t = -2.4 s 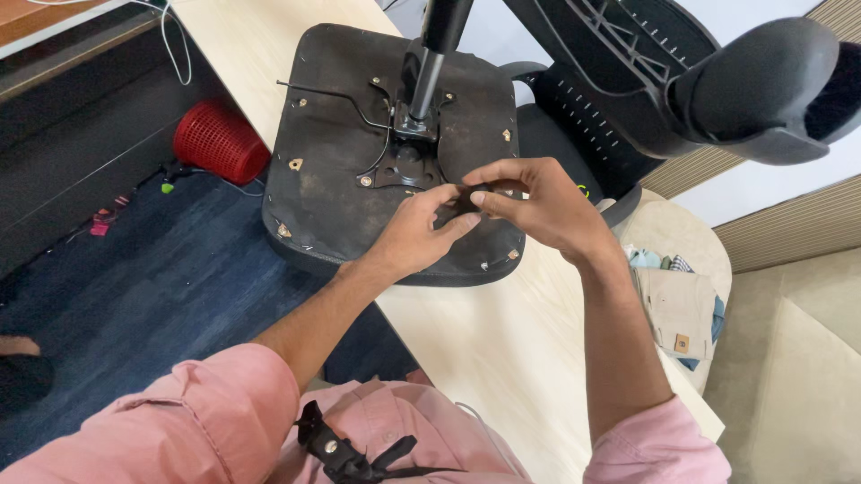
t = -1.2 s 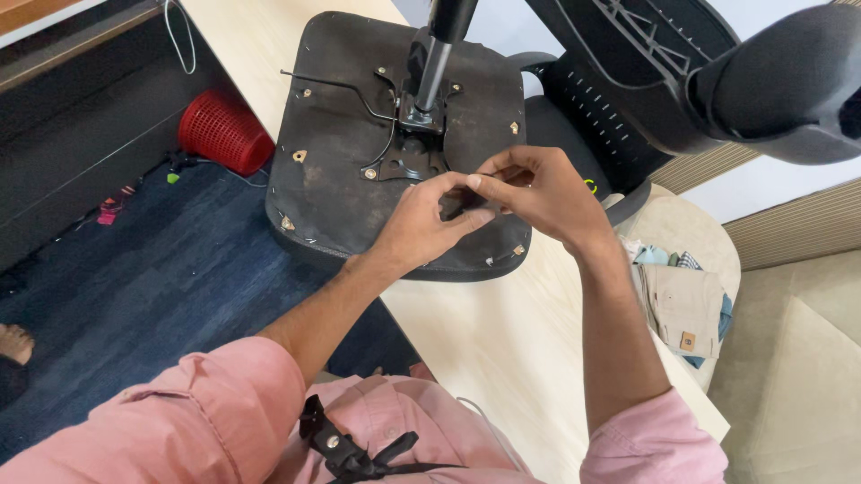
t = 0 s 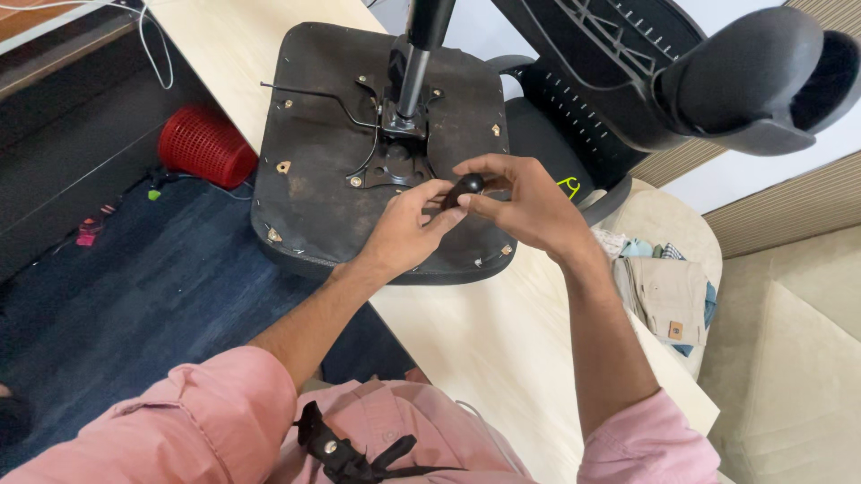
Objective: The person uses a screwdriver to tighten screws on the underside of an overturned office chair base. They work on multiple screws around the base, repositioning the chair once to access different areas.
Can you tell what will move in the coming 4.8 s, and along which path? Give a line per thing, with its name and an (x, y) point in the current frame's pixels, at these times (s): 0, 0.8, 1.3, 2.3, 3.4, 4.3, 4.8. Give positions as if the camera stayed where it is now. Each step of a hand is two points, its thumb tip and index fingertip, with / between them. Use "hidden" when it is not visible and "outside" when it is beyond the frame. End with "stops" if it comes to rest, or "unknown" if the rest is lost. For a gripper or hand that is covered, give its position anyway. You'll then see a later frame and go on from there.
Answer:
black-handled screwdriver: (457, 195) (452, 198) (459, 208) (463, 207) (512, 257) (509, 293) (493, 329)
left hand: (464, 210)/(462, 190) (454, 220)/(453, 216) (453, 231)/(445, 229) (453, 232)/(445, 221) (415, 222)/(403, 200) (341, 244)/(272, 202) (333, 227)/(283, 188)
right hand: (457, 200)/(456, 170) (442, 209)/(446, 186) (440, 207)/(445, 184) (448, 195)/(455, 167) (498, 193)/(503, 193) (481, 248)/(497, 255) (476, 275)/(497, 283)

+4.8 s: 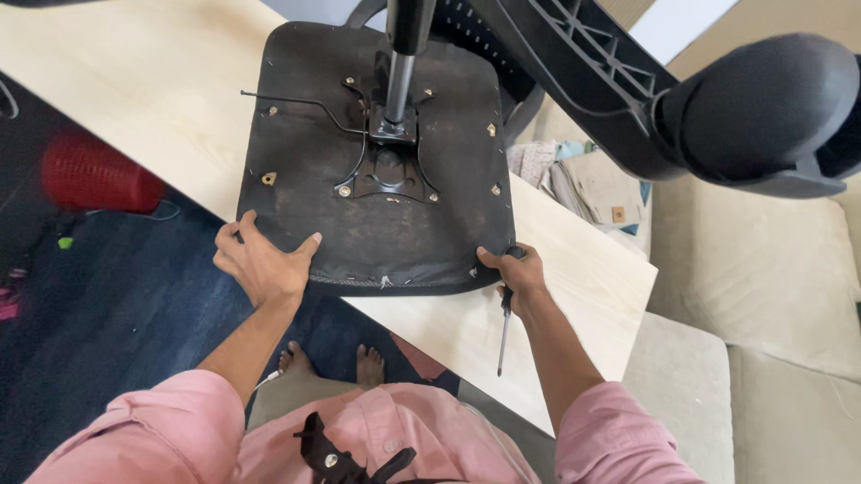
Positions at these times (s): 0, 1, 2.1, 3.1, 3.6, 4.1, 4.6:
black-handled screwdriver: (507, 298) (506, 349) (486, 220) (340, 217) (325, 211) stops
black office chair seat with wheeled base: (391, 142) (422, 162) (425, 154) stops
left hand: (319, 242)/(251, 214) (322, 232)/(266, 203) (418, 248)/(426, 223) (323, 242)/(320, 229) (309, 235)/(307, 224) (308, 232)/(310, 223) (313, 238)/(316, 229)
right hand: (478, 252)/(497, 252) (490, 293)/(517, 295) (466, 205)/(478, 202) (330, 194)/(342, 184) (310, 187)/(323, 179) (313, 189)/(328, 182) (297, 172)/(317, 166)

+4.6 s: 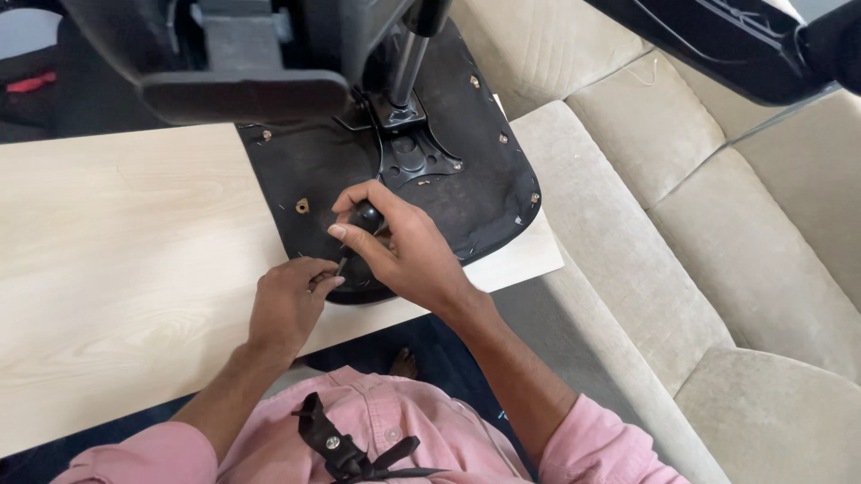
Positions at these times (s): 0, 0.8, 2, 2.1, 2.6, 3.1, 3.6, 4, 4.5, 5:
black-handled screwdriver: (348, 245) (347, 248) (327, 237) (329, 243) (342, 249) (347, 259) (344, 250) (354, 244) (353, 254) (355, 260)
left hand: (339, 279)/(332, 269) (345, 277)/(335, 280) (350, 254)/(334, 239) (348, 255)/(341, 237) (363, 257)/(349, 222) (387, 258)/(362, 229) (376, 257)/(359, 236) (378, 260)/(363, 241) (383, 264)/(371, 239) (383, 272)/(370, 244)
right hand: (334, 231)/(342, 212) (333, 230)/(333, 204) (317, 244)/(335, 210) (311, 250)/(299, 210) (332, 251)/(323, 224) (336, 235)/(358, 223) (336, 237)/(363, 217) (338, 257)/(347, 222) (353, 266)/(327, 231) (349, 247)/(364, 223)

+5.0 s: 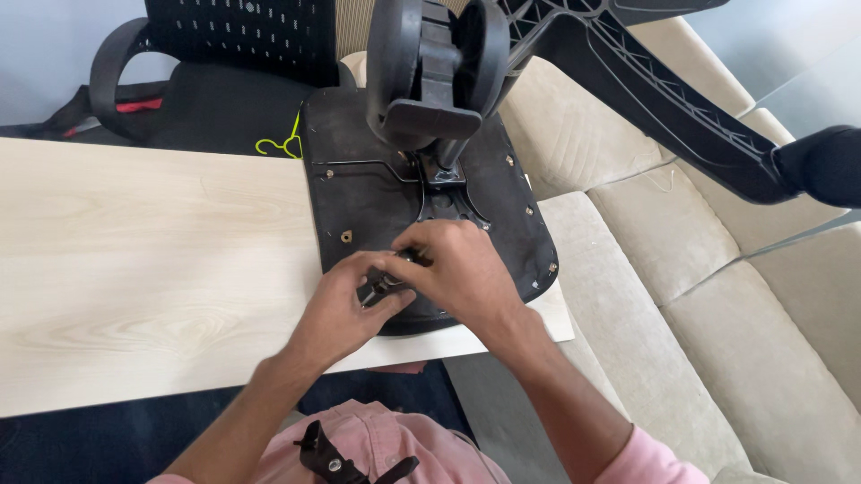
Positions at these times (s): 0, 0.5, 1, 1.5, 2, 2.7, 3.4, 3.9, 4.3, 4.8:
left hand: (406, 294)/(399, 268) (406, 287)/(390, 267) (401, 288)/(396, 262) (400, 286)/(389, 257) (406, 287)/(392, 265) (403, 280)/(388, 252) (406, 281)/(394, 246) (411, 285)/(397, 261) (410, 281)/(401, 259) (398, 291)/(393, 273)
right hand: (384, 264)/(399, 247) (388, 269)/(412, 260) (360, 279)/(359, 234) (369, 267)/(372, 241) (383, 259)/(397, 252) (382, 261)/(394, 238) (391, 268)/(382, 244) (390, 255)/(405, 250) (390, 249)/(407, 246) (398, 275)/(391, 254)

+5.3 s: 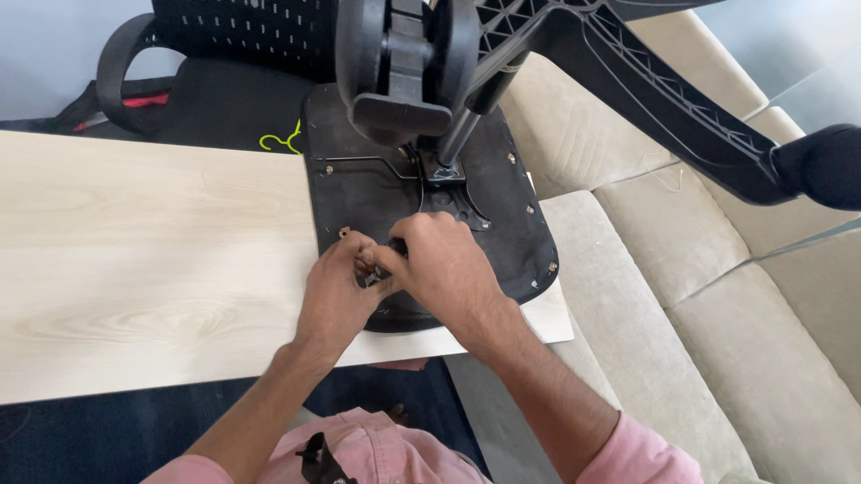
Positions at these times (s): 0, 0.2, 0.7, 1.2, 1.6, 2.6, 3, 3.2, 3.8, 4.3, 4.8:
black-handled screwdriver: (378, 269) (379, 262) (375, 262) (377, 255) (377, 261) (376, 264) (379, 258) (387, 254) (378, 268) stops
left hand: (401, 283)/(375, 263) (400, 278)/(389, 253) (394, 274)/(374, 253) (391, 272)/(383, 246) (398, 279)/(389, 256) (397, 277)/(385, 258) (397, 269)/(386, 255) (387, 267)/(394, 252) (403, 272)/(387, 262) (393, 281)/(390, 262) (397, 274)/(382, 258)
right hand: (379, 260)/(403, 259) (391, 269)/(380, 245) (377, 254)/(361, 216) (368, 258)/(364, 229) (363, 258)/(378, 221) (385, 258)/(393, 239) (377, 247)/(412, 244) (377, 244)/(424, 250) (365, 237)/(426, 259) (384, 265)/(416, 257) (369, 259)/(411, 252)

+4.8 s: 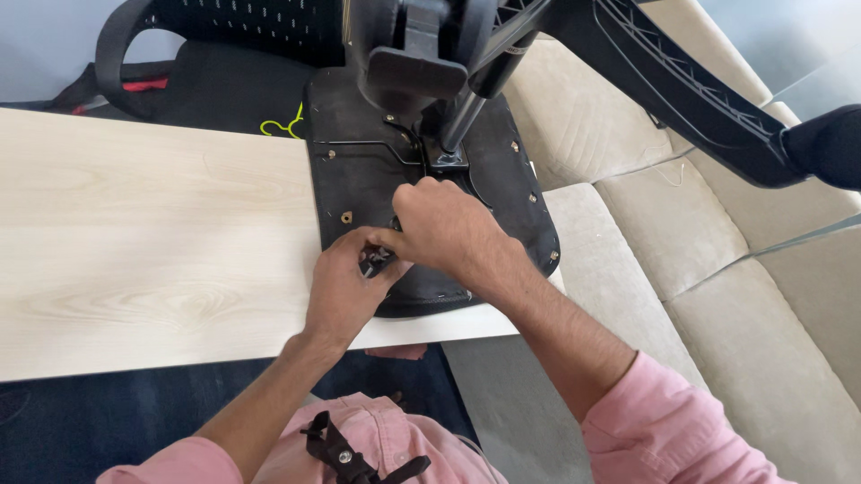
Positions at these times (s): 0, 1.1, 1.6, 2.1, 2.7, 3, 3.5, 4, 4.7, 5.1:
left hand: (403, 260)/(388, 244) (371, 281)/(367, 286) (373, 277)/(367, 285) (373, 276)/(366, 287) (379, 273)/(369, 271) (387, 258)/(371, 248) (391, 261)/(374, 243) (394, 263)/(382, 246) (379, 257)/(377, 236) (394, 269)/(387, 257)
right hand: (376, 245)/(418, 239) (367, 225)/(420, 245) (379, 243)/(396, 228) (372, 222)/(418, 240) (385, 230)/(374, 216) (360, 235)/(402, 239) (364, 239)/(410, 245) (380, 239)/(408, 231) (383, 237)/(387, 219) (348, 256)/(371, 199)

